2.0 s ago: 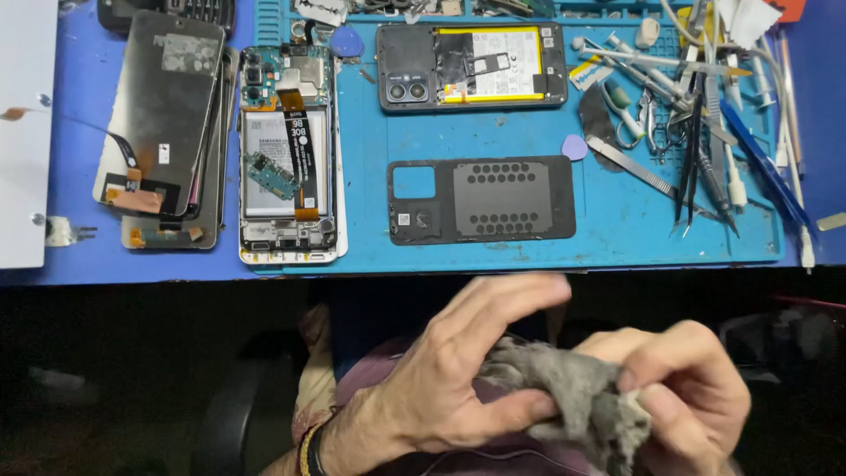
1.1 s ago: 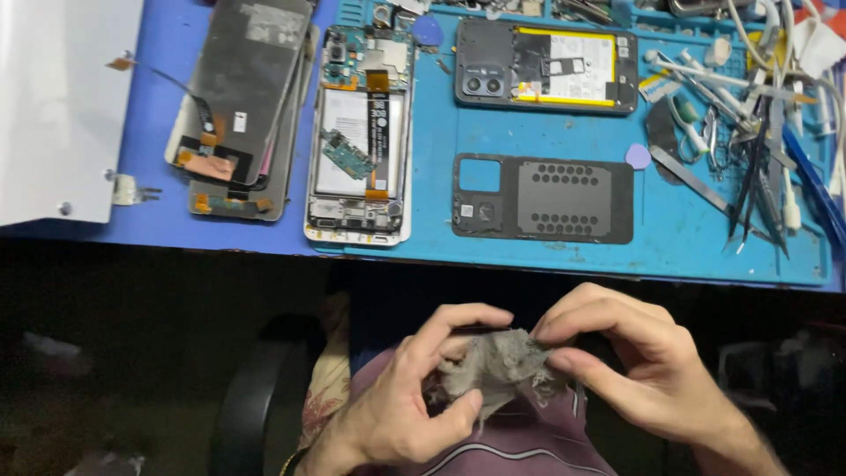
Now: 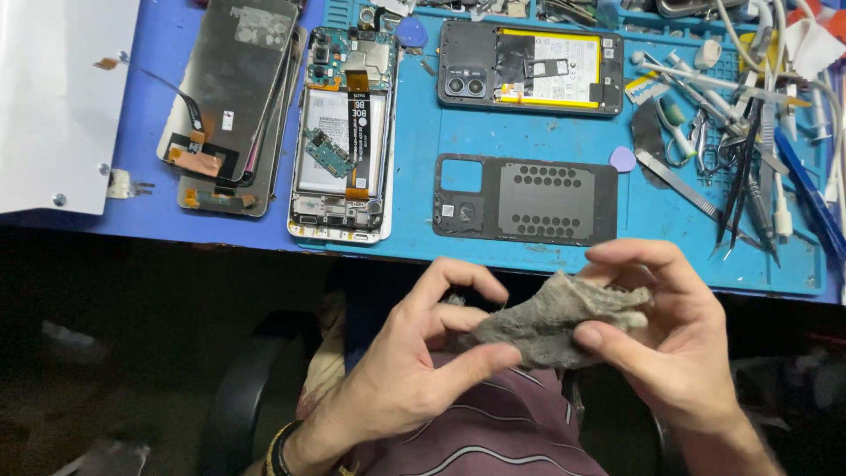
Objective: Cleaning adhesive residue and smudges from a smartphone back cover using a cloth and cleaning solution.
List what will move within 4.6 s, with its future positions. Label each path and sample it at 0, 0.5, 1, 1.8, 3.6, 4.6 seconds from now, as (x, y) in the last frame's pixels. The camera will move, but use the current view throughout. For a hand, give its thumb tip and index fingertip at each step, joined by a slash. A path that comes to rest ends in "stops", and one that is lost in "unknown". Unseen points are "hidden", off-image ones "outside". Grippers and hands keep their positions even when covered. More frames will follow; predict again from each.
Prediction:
gray cleaning cloth: (555, 321) (495, 313) (403, 317) (251, 349) (375, 287) (576, 303)
clear spray bottle: hidden hidden outside (434, 302) hidden hidden
left hand: (508, 363)/(510, 311) (488, 357)/(495, 289) (395, 339)/(373, 325) (201, 336)/(254, 302) (372, 313)/(368, 297) (565, 304)/(573, 290)
right hand: (584, 339)/(602, 252) (539, 347)/(550, 261) outside (458, 266)/(428, 232) unknown

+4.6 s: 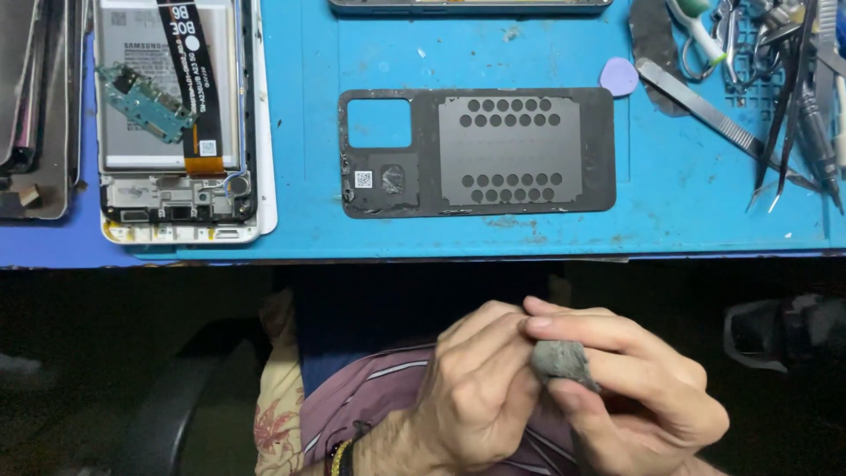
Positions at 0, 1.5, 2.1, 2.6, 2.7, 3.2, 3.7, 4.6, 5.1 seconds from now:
gray cleaning cloth: (562, 362) (619, 246) (593, 239) (609, 239) (582, 240) (615, 244) (608, 239) (619, 240) (598, 240)
left hand: (547, 367)/(558, 345) (480, 226)/(479, 219) (479, 216)/(477, 225) (479, 219)/(479, 225) (480, 222)/(481, 221) stops
right hand: (550, 394)/(562, 358) (614, 281)/(593, 252) (607, 276)/(574, 243) (608, 287)/(560, 245) (621, 289)/(566, 245) (632, 262)/(605, 259) (644, 285)/(593, 243) (665, 275)/(611, 240) (650, 287)/(590, 246)

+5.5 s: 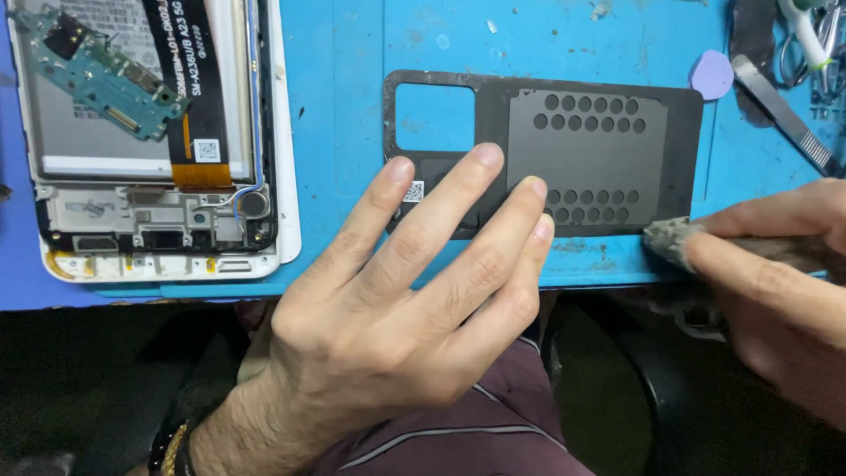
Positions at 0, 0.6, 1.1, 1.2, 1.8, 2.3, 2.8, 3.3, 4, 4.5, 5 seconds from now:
gray cleaning cloth: (681, 241) (651, 247) (643, 242) (616, 241) (639, 242) (617, 241) (525, 238) (543, 236) (534, 237) (520, 237) (538, 236)
left hand: (520, 237)/(537, 229) (522, 229)/(524, 243) (524, 229)/(521, 244) (522, 230)/(524, 241) (516, 232)/(528, 236) (508, 240)/(526, 227) (432, 247)/(416, 281) (431, 245)/(422, 274) (439, 251)/(421, 285) (416, 262)/(434, 242) (414, 250)/(423, 255)
right hand: (703, 285)/(650, 246) (678, 295)/(632, 255) (673, 287)/(639, 251) (667, 302)/(618, 254) (672, 297)/(624, 244) (652, 302)/(614, 254) (576, 296)/(529, 259) (586, 283)/(547, 246) (573, 289)/(529, 251) (569, 274)/(528, 250) (582, 279)/(546, 251)

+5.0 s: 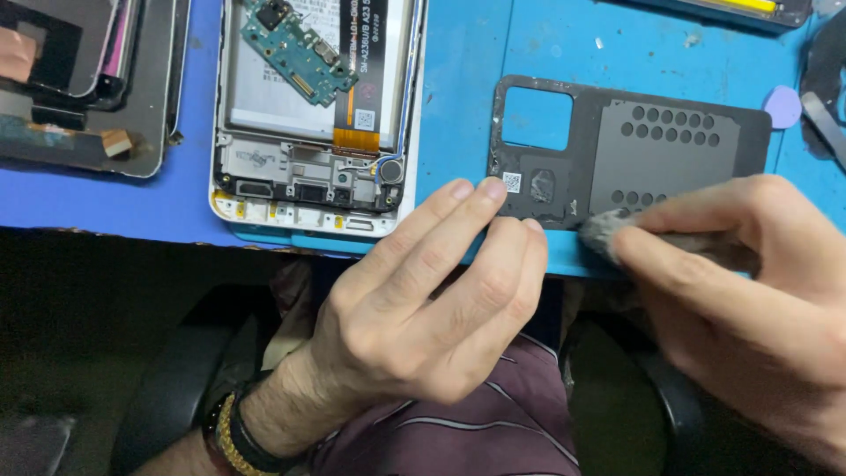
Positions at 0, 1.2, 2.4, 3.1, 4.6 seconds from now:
gray cleaning cloth: (613, 234) (613, 234) (639, 236) (599, 234) (622, 228)
right hand: (650, 276)/(624, 246) (645, 279)/(610, 246) (650, 266)/(630, 241) (630, 254)/(606, 234) (659, 259)/(637, 233)

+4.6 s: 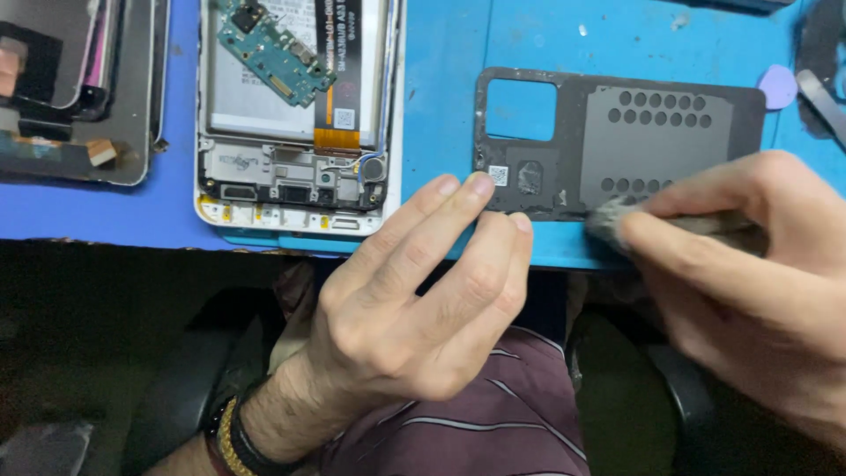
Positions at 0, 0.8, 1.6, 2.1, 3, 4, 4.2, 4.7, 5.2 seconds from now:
gray cleaning cloth: (619, 223) (665, 231) (658, 232) (660, 232) (620, 235) (625, 230) (618, 234) (598, 233) (581, 196)
left hand: (514, 225)/(530, 231) (516, 233)/(530, 234) (510, 228)/(525, 235) (513, 231)/(528, 234) (503, 228)/(516, 236) (502, 230)/(512, 240) (503, 229)/(512, 240) (505, 230)/(509, 241) (501, 228)/(506, 244)
right hand: (657, 254)/(634, 227) (702, 265)/(673, 232) (683, 269)/(664, 237) (689, 267)/(673, 234) (639, 261)/(617, 236) (641, 257)/(624, 233) (625, 254)/(610, 229) (610, 250)/(597, 226) (610, 240)/(593, 216)

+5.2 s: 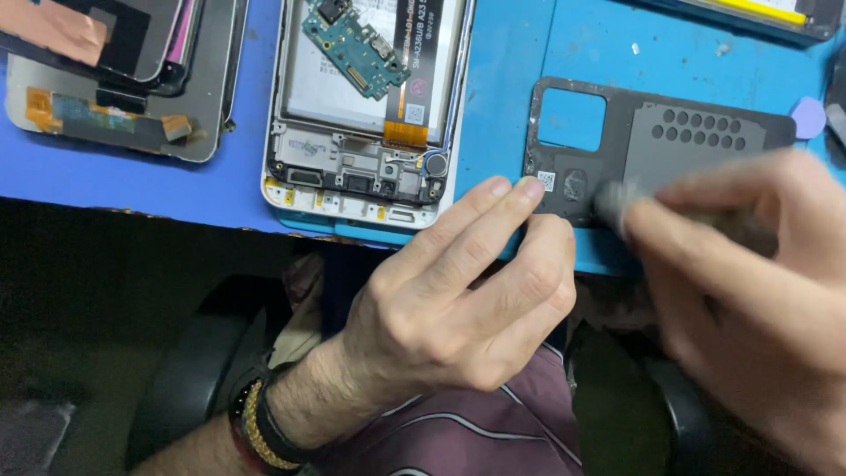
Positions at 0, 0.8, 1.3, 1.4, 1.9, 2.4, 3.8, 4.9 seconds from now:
gray cleaning cloth: (624, 206) (596, 233) (619, 227) (623, 232) (627, 231) (623, 223) (606, 222) (578, 219)
left hand: (559, 230)/(561, 247) (557, 267)/(553, 282) (555, 264)/(553, 279) (555, 264)/(552, 279) (554, 257)/(558, 273) (548, 252)/(551, 273) (543, 245)/(539, 277) (545, 251)/(539, 280)
right hand: (649, 251)/(637, 226) (643, 282)/(604, 254) (650, 262)/(630, 241) (650, 261)/(629, 244) (647, 264)/(633, 238) (646, 252)/(626, 232) (631, 255)/(608, 231) (620, 255)/(588, 235)

